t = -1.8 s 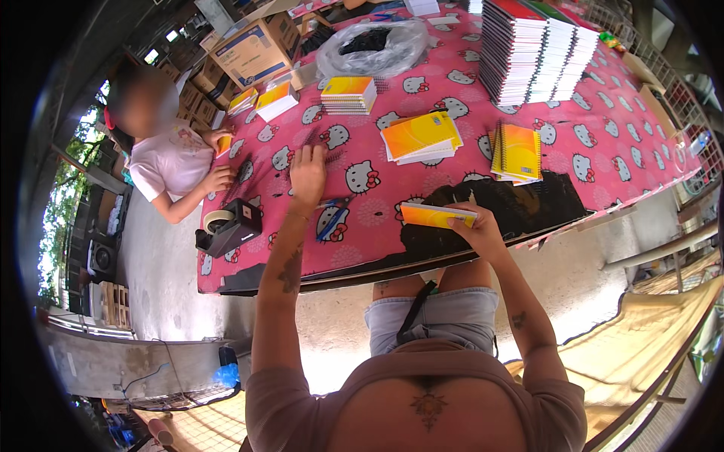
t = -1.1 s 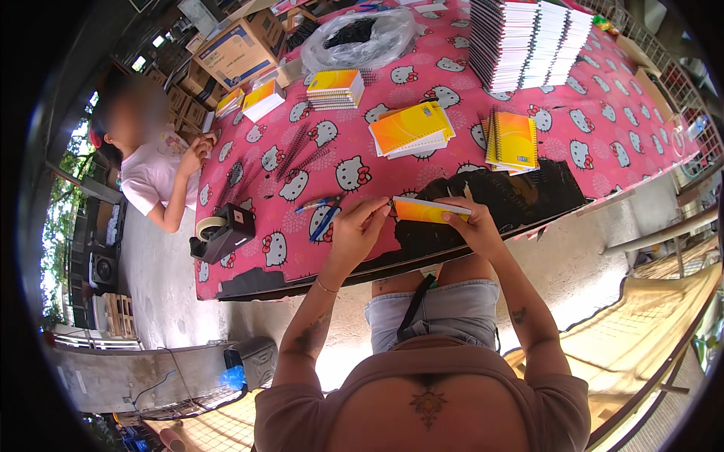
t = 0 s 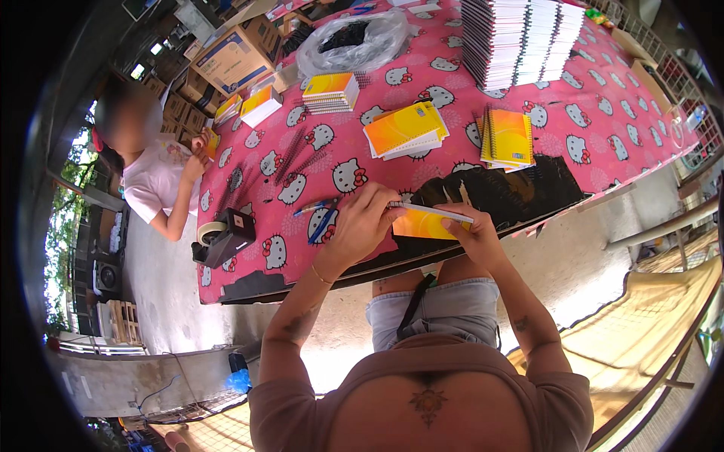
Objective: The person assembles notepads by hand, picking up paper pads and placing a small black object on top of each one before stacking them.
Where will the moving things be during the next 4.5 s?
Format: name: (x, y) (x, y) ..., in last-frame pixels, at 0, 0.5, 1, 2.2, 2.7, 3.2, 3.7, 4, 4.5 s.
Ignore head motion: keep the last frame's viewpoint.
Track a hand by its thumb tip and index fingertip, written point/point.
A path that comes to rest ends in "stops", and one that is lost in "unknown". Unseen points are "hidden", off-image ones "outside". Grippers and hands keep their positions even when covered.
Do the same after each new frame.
yellow-orange notepad: (430, 221) (433, 226) (427, 218) (416, 222) (416, 225) (425, 227) (458, 185) (494, 156) (504, 133)
black spiral coil: (390, 203) (387, 207) (393, 201) (388, 211) (392, 221) (409, 217) (484, 175) (522, 152) (522, 146)
left hand: (402, 215)/(395, 188) (423, 247)/(401, 201) (440, 267)/(420, 219) (453, 261)/(440, 215) (443, 228)/(443, 213) (438, 225)/(438, 214) (448, 188)/(452, 174) (417, 145)/(416, 126) (401, 141)/(402, 132)
right hand: (445, 220)/(438, 208) (442, 225)/(434, 213) (434, 223)/(428, 208) (432, 233)/(427, 218) (432, 234)/(431, 218) (458, 223)/(456, 218) (467, 211)/(498, 165) (510, 157)/(520, 132) (456, 152)/(463, 123)

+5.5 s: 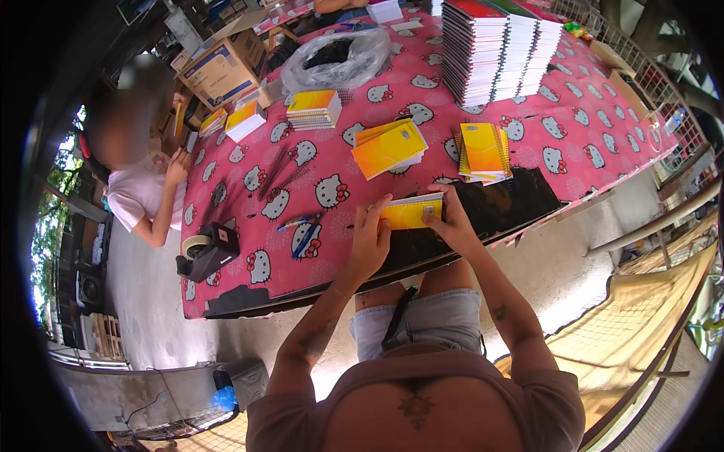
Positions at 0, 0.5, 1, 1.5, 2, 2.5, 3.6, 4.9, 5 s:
yellow-orange notepad: (411, 211) (403, 222) (402, 226) (401, 229) (401, 228) (402, 229) (404, 246) (413, 228) (405, 226)
black spiral coil: hidden (286, 179) (291, 179) (352, 226) (350, 229) (353, 224) hidden (370, 221) (381, 215)
left hand: (384, 223)/(388, 197) (289, 180)/(287, 175) (301, 181)/(297, 174) (354, 230)/(357, 223) (353, 231)/(354, 223) (361, 227)/(358, 217) (405, 252)/(380, 208) (429, 246)/(411, 201) (425, 248)/(413, 210)
right hand: (423, 215)/(428, 191) (417, 225)/(413, 216) (412, 232)/(407, 220) (412, 235)/(402, 222) (411, 232)/(402, 219) (412, 235)/(402, 222) (414, 242)/(405, 227) (411, 241)/(405, 224) (412, 237)/(407, 221)

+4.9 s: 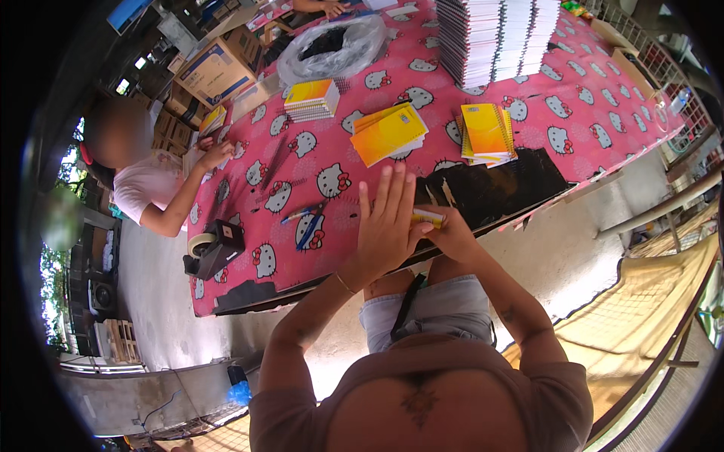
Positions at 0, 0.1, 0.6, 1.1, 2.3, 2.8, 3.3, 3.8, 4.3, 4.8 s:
yellow-orange notepad: (416, 216) (408, 214) (403, 224) (410, 219) (408, 224) (422, 209) (477, 128) stops
black spiral coil: (371, 210) (382, 204) (360, 221) (359, 211) (405, 218) (428, 204) (459, 131) stops
left hand: (432, 233)/(411, 188) (428, 236)/(414, 197) (425, 250)/(410, 209) (424, 237)/(411, 201) (429, 229)/(429, 216) (424, 221)/(430, 203) (426, 291)/(436, 282) (416, 306)/(426, 304) (419, 307)/(427, 304) (421, 303)/(429, 299)
right hand: (414, 229)/(407, 212) (415, 225)/(409, 209) (411, 231)/(402, 212) (410, 230)/(404, 215) (446, 225)/(440, 217) (442, 209)/(441, 191) (451, 215)/(451, 194) (422, 312)/(418, 314) (422, 318)/(418, 316) (417, 309)/(411, 299)

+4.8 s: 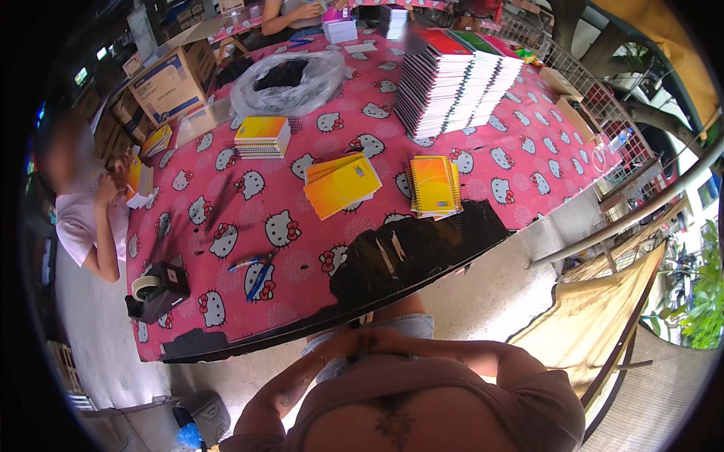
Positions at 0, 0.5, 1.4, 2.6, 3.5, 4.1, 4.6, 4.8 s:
yellow-orange notepad: (343, 188) (343, 188) (343, 188) (343, 188) (358, 255) (356, 238) (357, 219) (355, 233)
yellow-orange notepad: hidden hidden hidden hidden (341, 194) (346, 193) (342, 171) (342, 171)
black spiral coil: hidden hidden (228, 235) (228, 235) (223, 236) (252, 224) (279, 214) (306, 228)
left hand: (366, 343)/(374, 338) (373, 326)/(377, 324) (373, 329)/(375, 331) (373, 304)/(375, 289) (255, 226)/(253, 214) (309, 217)/(314, 216) (289, 204)/(292, 203) (310, 231)/(307, 222)
right hand: (365, 349)/(358, 339) (361, 334)/(354, 326) (365, 335)/(357, 330) (378, 341)/(365, 338) (374, 255)/(375, 242) (365, 238)/(361, 229) (363, 220)/(359, 208) (363, 240)/(358, 228)

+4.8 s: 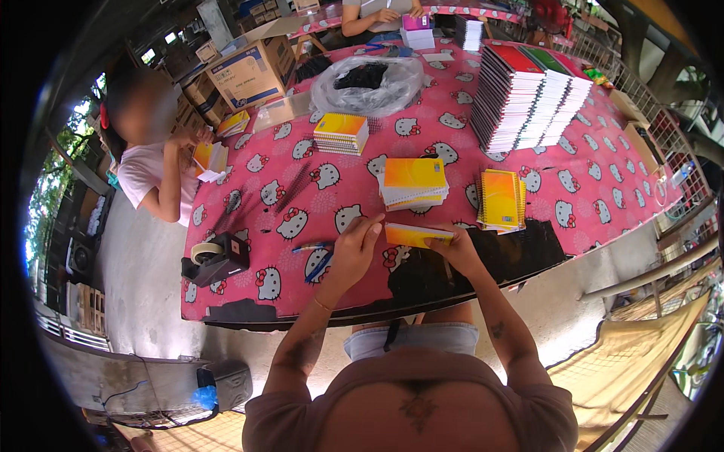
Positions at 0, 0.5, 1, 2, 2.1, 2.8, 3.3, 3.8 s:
yellow-orange notepad: (420, 236) (417, 237) (419, 240) (420, 250) (426, 247) (424, 254) (428, 242) (428, 245)
black spiral coil: (373, 225) (368, 227) (370, 228) (387, 232) (390, 233) (410, 237) (424, 240) (429, 244)
left hand: (378, 227)/(376, 218) (371, 232)/(369, 227) (378, 229)/(373, 225) (410, 246)/(392, 205) (411, 255)/(395, 212) (440, 264)/(421, 217) (446, 274)/(435, 229) (438, 259)/(436, 230)

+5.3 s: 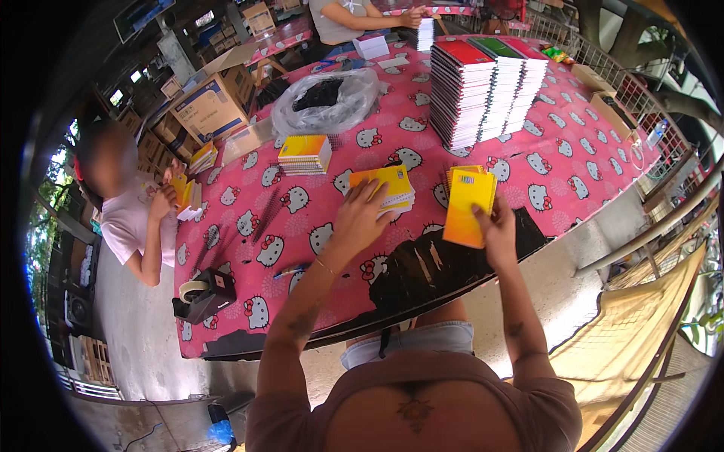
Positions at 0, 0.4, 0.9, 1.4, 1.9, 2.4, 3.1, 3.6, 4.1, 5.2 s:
yellow-orange notepad: (468, 208) (470, 191) stops
yellow-orange notepad: (381, 184) (395, 208) (416, 242) (416, 244) (395, 238) (404, 245) (397, 253) (396, 257) (408, 249) (402, 258)
black spiral coil: hidden hidden hidden hidden hidden (269, 208) (353, 252) (354, 253) hidden hidden
left hand: (392, 205)/(390, 187) (371, 219)/(379, 201) (354, 213)/(361, 200) (394, 249)/(393, 226) (377, 248)/(383, 222) (273, 213)/(269, 210) (354, 259)/(352, 250) (362, 256)/(360, 246) (395, 263)/(378, 233) (405, 267)/(376, 221)
right hand: (473, 206)/(478, 187) (435, 215)/(446, 174) (430, 241)/(434, 228) (422, 247)/(432, 229) (405, 243)/(409, 226) (414, 251)/(412, 238) (408, 256)/(403, 247) (410, 259)/(406, 249) (418, 250)/(416, 241) (399, 257)/(396, 249)

